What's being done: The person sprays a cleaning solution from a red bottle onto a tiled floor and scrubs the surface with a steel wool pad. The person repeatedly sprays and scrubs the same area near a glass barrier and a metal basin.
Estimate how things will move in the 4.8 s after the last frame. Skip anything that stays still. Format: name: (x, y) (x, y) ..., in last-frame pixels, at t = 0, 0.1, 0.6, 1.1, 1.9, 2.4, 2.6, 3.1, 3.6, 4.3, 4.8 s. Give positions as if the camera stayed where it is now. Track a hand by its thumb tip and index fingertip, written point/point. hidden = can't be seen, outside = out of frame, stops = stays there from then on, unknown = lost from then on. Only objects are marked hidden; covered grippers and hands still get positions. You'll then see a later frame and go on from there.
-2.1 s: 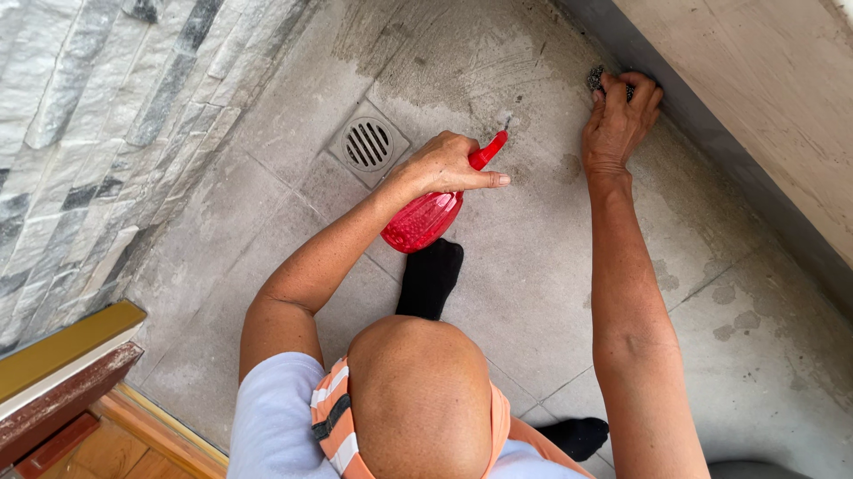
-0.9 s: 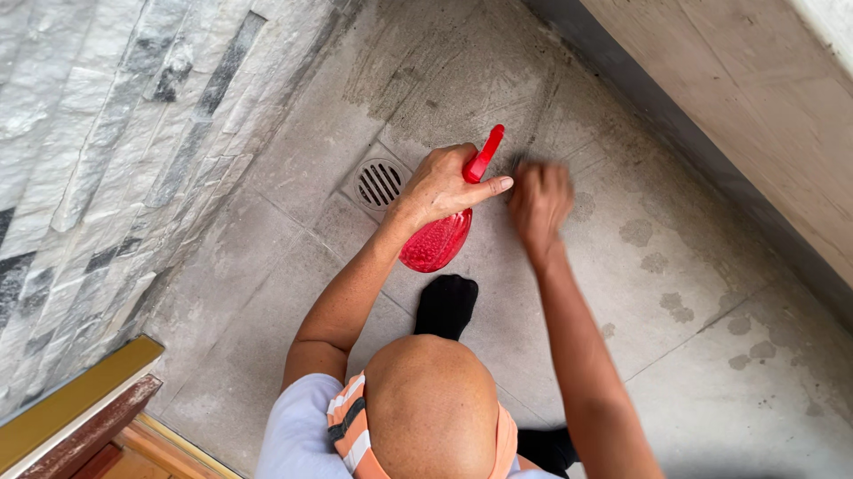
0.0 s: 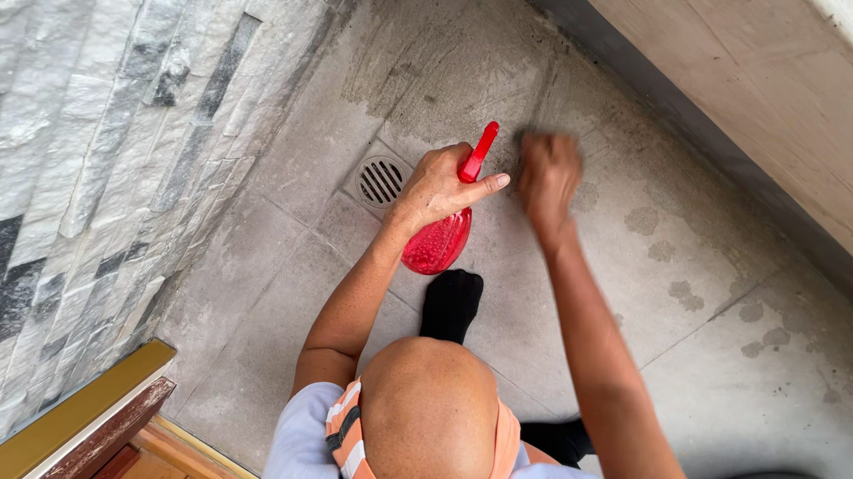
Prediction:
red spray bottle: (443, 228) (440, 224) (442, 226) (442, 228) (445, 235) (453, 237) (459, 246) (463, 249) (474, 253) (482, 258) (499, 268)
steel wool pad: (530, 138) (515, 183) (514, 185) (510, 191) (518, 81) (735, 235) (587, 115) (723, 271) (659, 208) (680, 249) (679, 244)
left hand: (505, 182)/(470, 177) (503, 180)/(469, 177) (505, 183)/(471, 180) (506, 182)/(473, 180) (506, 189)/(471, 187) (522, 204)/(487, 200) (528, 208)/(493, 202) (533, 220)/(502, 209) (541, 222)/(512, 211) (549, 233)/(522, 217) (562, 244)/(537, 222)
right hand: (538, 145)/(527, 138) (519, 182)/(515, 178) (527, 188)/(516, 179) (517, 184)/(511, 183) (520, 106)/(516, 95) (734, 234)/(741, 232) (599, 142)/(594, 122) (729, 266)/(738, 263) (673, 231)/(684, 229) (689, 264)/(703, 262) (697, 267)/(700, 268)

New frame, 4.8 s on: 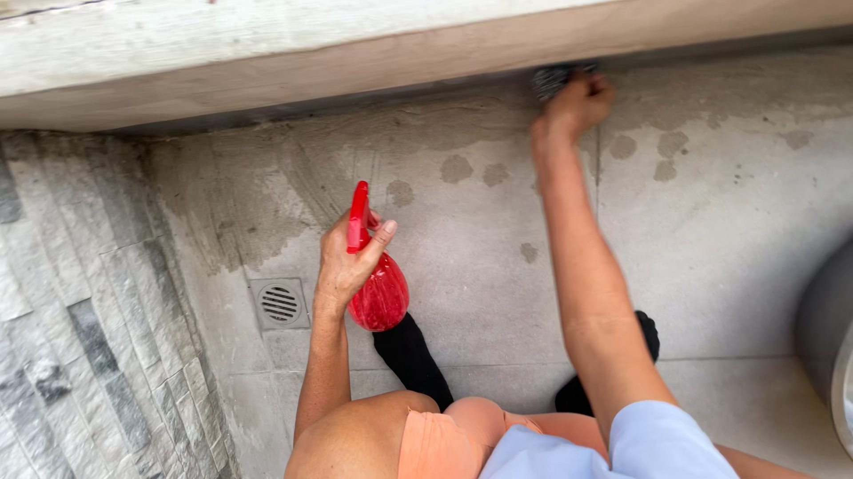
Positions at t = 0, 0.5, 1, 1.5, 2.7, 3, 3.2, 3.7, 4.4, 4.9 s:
red spray bottle: (377, 283) (389, 282) (388, 277) (385, 275) (396, 268) (418, 236) (448, 222) (646, 187) (751, 110) (780, 93)
steel wool pad: (557, 81) (610, 70) (699, 40) (738, 29) (704, 14) (721, 12) outside outside outside outside
left hand: (393, 226)/(380, 224) (404, 220)/(389, 219) (403, 215)/(389, 212) (402, 213)/(386, 210) (422, 209)/(402, 203) (474, 178)/(442, 167) (515, 153)/(479, 154) (692, 119)/(660, 113) (821, 34)/(766, 36) outside/(791, 16)
right hand: (591, 79)/(595, 76) (676, 60)/(674, 51) (724, 37)/(742, 25) (758, 19)/(775, 11) (728, 2)/(769, 7) (753, 6)/outside outside outside outside outside

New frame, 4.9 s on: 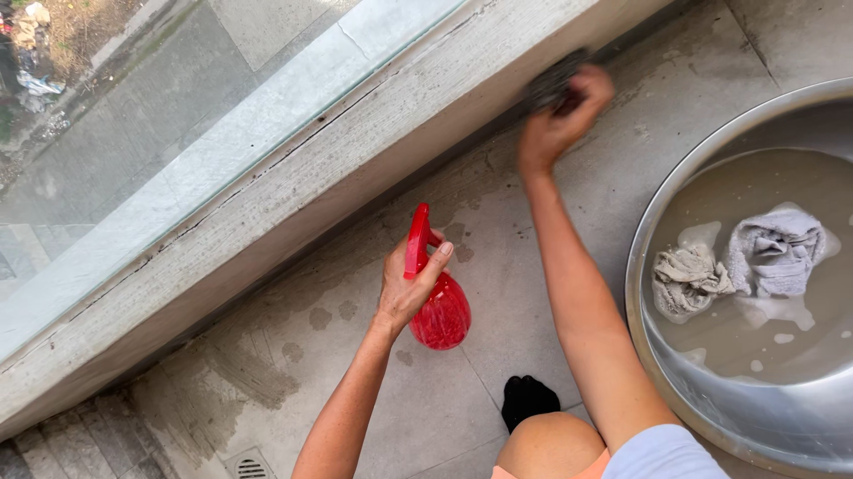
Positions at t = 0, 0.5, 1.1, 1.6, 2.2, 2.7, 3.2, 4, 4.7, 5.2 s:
red spray bottle: (437, 303) (435, 309) (434, 312) (436, 312) (426, 322) (434, 339) (418, 356) (461, 362) (494, 353) (501, 354)
steel wool pad: (556, 82) (591, 50) (541, 79) (486, 155) (452, 182) (556, 140) (464, 202) (579, 215) (581, 225) (582, 229)
left hand: (450, 246)/(442, 238) (446, 250)/(440, 244) (439, 255)/(433, 247) (440, 256)/(434, 250) (432, 267)/(427, 258) (467, 280)/(450, 290) (456, 295)/(439, 305) (519, 324)/(491, 320) (560, 325)/(529, 317) (565, 313)/(533, 314)
right hand: (551, 87)/(570, 85) (588, 61)/(601, 51) (536, 82)/(548, 80) (496, 150)/(508, 142) (467, 193)/(461, 188) (543, 162)/(547, 155) (465, 225)/(460, 206) (568, 241)/(553, 226) (580, 247)/(570, 236) (584, 246)/(577, 232)

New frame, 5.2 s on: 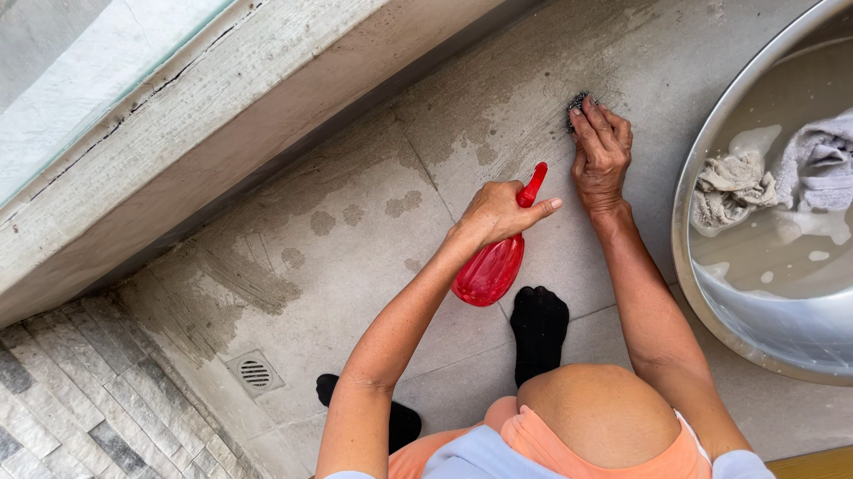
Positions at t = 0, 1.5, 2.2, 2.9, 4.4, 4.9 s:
red spray bottle: (492, 261) (506, 177) (484, 251) (479, 256) (459, 253) (457, 245)
steel wool pad: (578, 110) (591, 105) (599, 104) (595, 105) hidden hidden
left hand: (561, 209)/(525, 215) (520, 167)/(520, 119) (552, 200)/(519, 214) (551, 208)/(514, 219) (519, 207)/(500, 197) (510, 193)/(494, 184)
right hand: (580, 131)/(573, 114) (591, 125)/(586, 106) (591, 124)/(593, 103) (588, 124)/(589, 103) (625, 57)/(618, 17) (654, 18)/outside

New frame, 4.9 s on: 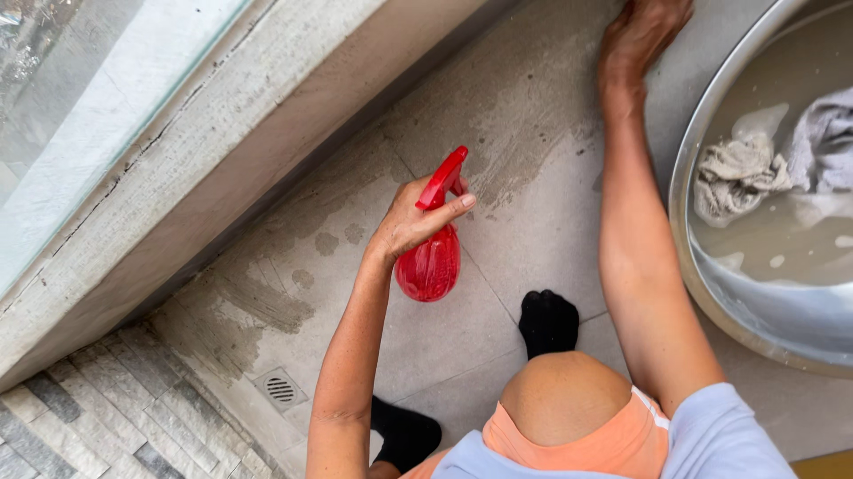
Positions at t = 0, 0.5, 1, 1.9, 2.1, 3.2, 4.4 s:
red spray bottle: (429, 253) (429, 223) (418, 216) (423, 224) (420, 234) (415, 217) (418, 211)
steel wool pad: hidden (572, 6) (610, 3) outside outside outside outside
left hand: (473, 200)/(464, 192) (451, 179)/(453, 155) (415, 159)/(407, 158) (424, 180)/(421, 160) (395, 196)/(423, 162) (420, 199)/(406, 157) (407, 173)/(396, 150)
right hand: (611, 18)/outside (565, 50)/(541, 31) (608, 31)/(590, 18) (619, 22)/(600, 2) (626, 27)/(606, 7) (633, 35)/(612, 13) (634, 7)/outside

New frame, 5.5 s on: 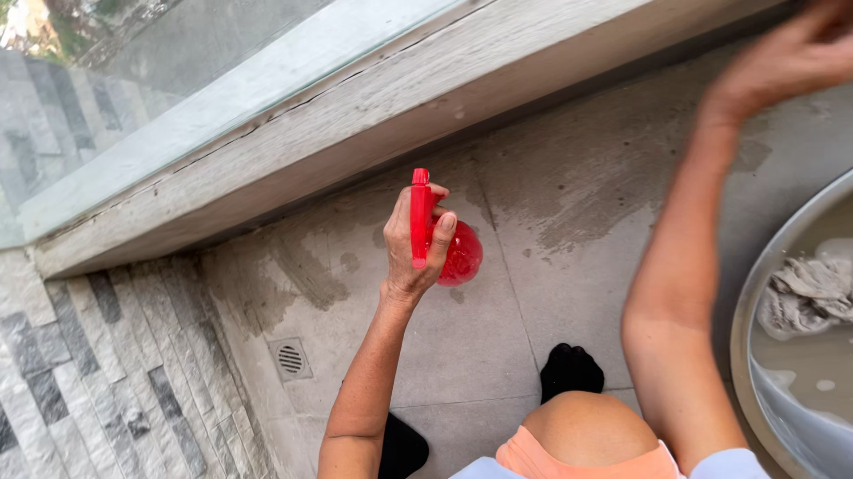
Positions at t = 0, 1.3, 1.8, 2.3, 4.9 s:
red spray bottle: (449, 246) (502, 229) (529, 219) (525, 223) (562, 222)
steel wool pad: hidden (771, 8) (648, 56) (596, 103) hidden
left hand: (454, 210)/(445, 194) (512, 194)/(497, 179) (538, 184)/(523, 167) (536, 188)/(523, 170) (581, 187)/(564, 168)
right hand: outside (790, 4)/outside (660, 52)/(686, 38) (604, 104)/(639, 89) unknown

